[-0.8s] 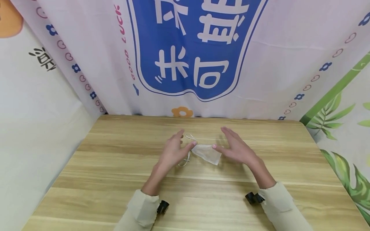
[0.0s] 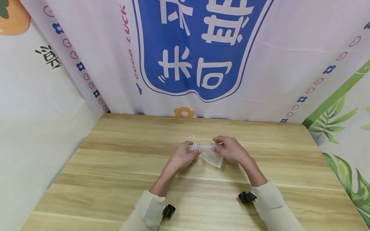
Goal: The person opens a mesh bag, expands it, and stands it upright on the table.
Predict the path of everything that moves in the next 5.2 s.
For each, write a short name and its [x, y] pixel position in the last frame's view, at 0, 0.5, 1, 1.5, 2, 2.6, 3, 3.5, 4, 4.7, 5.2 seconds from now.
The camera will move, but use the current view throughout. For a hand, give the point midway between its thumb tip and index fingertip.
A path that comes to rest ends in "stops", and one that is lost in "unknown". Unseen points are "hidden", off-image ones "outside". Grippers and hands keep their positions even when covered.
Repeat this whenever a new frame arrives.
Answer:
left hand: [193, 147] [194, 147] [194, 141] [196, 141] [198, 140] [201, 142] [202, 140] [201, 141] [196, 138] [199, 139] [199, 139]

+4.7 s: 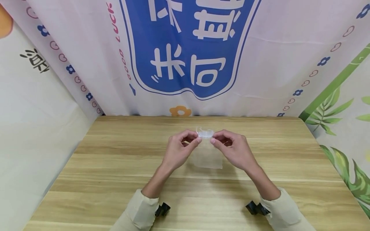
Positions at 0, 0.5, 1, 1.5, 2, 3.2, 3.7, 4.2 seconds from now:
left hand: [195, 138] [195, 139] [192, 137] [190, 134] [194, 138] [188, 132] [193, 135] [192, 137]
right hand: [206, 140] [207, 140] [210, 137] [210, 136] [208, 139] [208, 138] [206, 140] [210, 134]

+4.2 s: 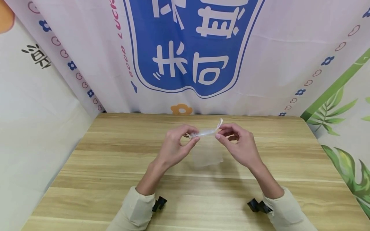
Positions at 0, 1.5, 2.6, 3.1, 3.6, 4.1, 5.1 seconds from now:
white mesh drawstring bag: [205, 149] [205, 158] [206, 162] [205, 155] [205, 160] [206, 151] [206, 149]
left hand: [194, 136] [201, 144] [195, 145] [198, 147] [193, 146] [196, 144] [192, 146]
right hand: [212, 132] [207, 146] [209, 146] [208, 145] [210, 146] stops

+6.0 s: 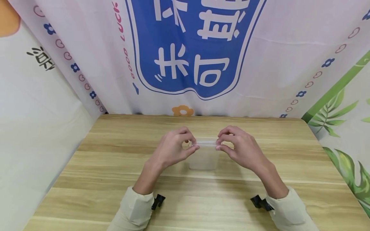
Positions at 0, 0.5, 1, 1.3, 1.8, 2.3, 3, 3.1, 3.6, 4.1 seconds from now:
white mesh drawstring bag: [204, 155] [205, 150] [205, 144] [205, 143] [204, 142] [205, 142] [205, 139] [205, 139] [202, 142] [202, 149]
left hand: [191, 147] [194, 143] [193, 135] [192, 137] [192, 137] [196, 140] [189, 134] [188, 134] [190, 134] [197, 139]
right hand: [212, 147] [213, 143] [216, 137] [217, 136] [213, 132] [204, 137] [212, 133] [213, 132] [208, 136] [202, 140]

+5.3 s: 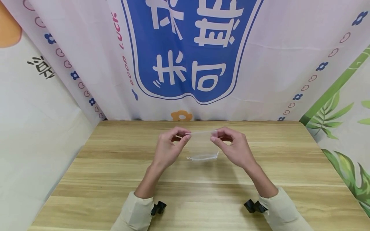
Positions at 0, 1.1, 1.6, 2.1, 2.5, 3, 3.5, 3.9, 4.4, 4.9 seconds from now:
left hand: [185, 135] [188, 137] [188, 137] [189, 137] [189, 137] [191, 139] [193, 141] stops
right hand: [207, 137] [203, 136] [203, 135] [203, 136] [204, 135] [202, 138] stops

